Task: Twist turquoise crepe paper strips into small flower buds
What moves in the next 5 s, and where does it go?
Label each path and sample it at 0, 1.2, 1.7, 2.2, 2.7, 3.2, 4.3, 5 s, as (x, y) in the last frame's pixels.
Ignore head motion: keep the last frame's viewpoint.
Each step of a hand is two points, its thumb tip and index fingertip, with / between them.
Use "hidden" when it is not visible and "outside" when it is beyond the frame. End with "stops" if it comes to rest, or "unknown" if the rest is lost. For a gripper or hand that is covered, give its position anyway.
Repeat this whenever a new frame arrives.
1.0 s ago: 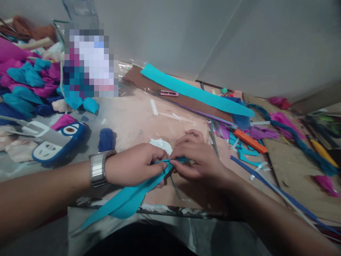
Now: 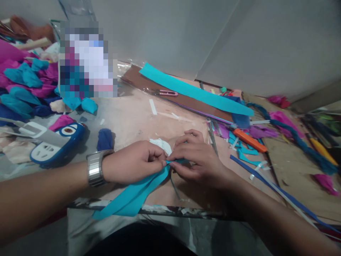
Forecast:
turquoise crepe paper strip: (144, 186) (143, 187) (145, 183) (139, 193) (135, 196) (135, 195) (137, 194) (142, 187)
left hand: (166, 165)/(159, 174) (166, 163)/(157, 170) (170, 159)/(161, 171) (168, 165)/(158, 172) (170, 166)/(160, 171) (168, 168)/(161, 172) (172, 167)/(162, 175) (170, 170)/(163, 183)
right hand: (171, 161)/(169, 162) (170, 161)/(171, 161) (172, 160)/(171, 161) (172, 161)/(174, 165) (174, 163)/(174, 167) (172, 163)/(174, 165) (173, 164)/(174, 168) (181, 161)/(179, 164)

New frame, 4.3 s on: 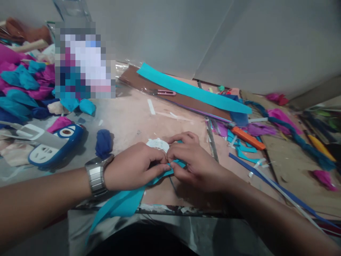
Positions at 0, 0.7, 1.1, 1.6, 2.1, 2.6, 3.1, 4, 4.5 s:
turquoise crepe paper strip: (136, 194) (141, 187) (132, 177) (131, 186) (131, 186) (122, 193) (131, 189) (132, 188) (123, 199)
left hand: (171, 167)/(161, 175) (169, 169)/(162, 183) (155, 172)/(159, 185) (168, 174)/(161, 181) (166, 172)/(162, 177) (164, 168)/(159, 178) (168, 170)/(163, 178) (166, 164)/(155, 173) (166, 166)/(156, 174)
right hand: (172, 163)/(173, 168) (180, 160)/(178, 163) (180, 160)/(178, 164) (170, 168)/(169, 167) (166, 163)/(166, 165) (168, 162)/(167, 165) (169, 159)/(168, 162) (168, 161)/(167, 163) (170, 161)/(167, 165)

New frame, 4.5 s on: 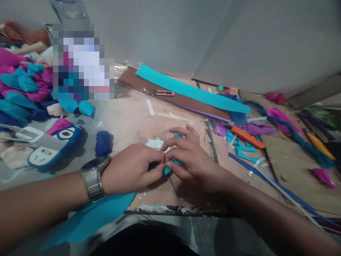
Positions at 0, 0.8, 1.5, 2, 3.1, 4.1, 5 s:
turquoise crepe paper strip: (123, 200) (123, 197) (133, 194) (138, 192) (134, 191) (134, 198) (138, 196)

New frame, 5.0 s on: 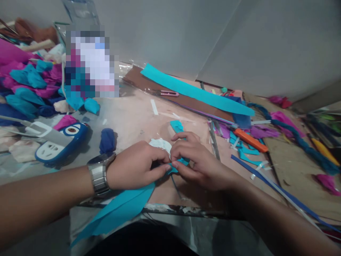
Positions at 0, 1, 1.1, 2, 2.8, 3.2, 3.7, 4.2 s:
turquoise crepe paper strip: (142, 193) (147, 185) (145, 185) (140, 186) (134, 189) (138, 187) (141, 184) (140, 185)
left hand: (168, 167)/(162, 173) (169, 172)/(167, 187) (170, 170)/(170, 186) (164, 167)/(160, 175) (169, 164)/(164, 175) (160, 168)/(164, 178) (172, 159)/(166, 173) (171, 159)/(160, 167)
right hand: (173, 163)/(175, 167) (172, 162)/(172, 163) (173, 162)/(171, 164) (172, 161)/(172, 162) (171, 160)/(169, 160) stops

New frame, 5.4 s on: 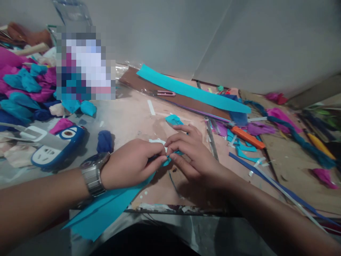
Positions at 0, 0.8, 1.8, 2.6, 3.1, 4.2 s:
turquoise crepe paper strip: (135, 191) (129, 194) (126, 188) (121, 191) (126, 186) (135, 185)
left hand: (167, 158)/(159, 165) (169, 164)/(163, 169) (168, 169)/(163, 174) (167, 168)/(157, 176) (171, 163)/(163, 176) (150, 176)/(163, 176)
right hand: (172, 154)/(168, 157) (173, 160)/(169, 164) (171, 159)/(169, 162) (170, 163)/(171, 166) (173, 159)/(172, 163) (168, 162)/(165, 162)

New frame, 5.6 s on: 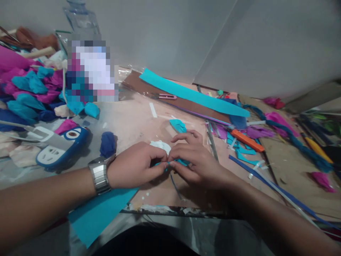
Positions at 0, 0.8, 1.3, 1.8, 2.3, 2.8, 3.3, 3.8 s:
turquoise crepe paper strip: (128, 193) (127, 193) (160, 163) (160, 164) (168, 164) (167, 167) (158, 171) (154, 177)
left hand: (168, 165)/(159, 173) (169, 161)/(161, 169) (169, 167)/(161, 171) (169, 166)/(163, 174) (170, 164)/(163, 175) (171, 170)/(168, 178) (160, 178)/(168, 178) (170, 178)/(169, 181)

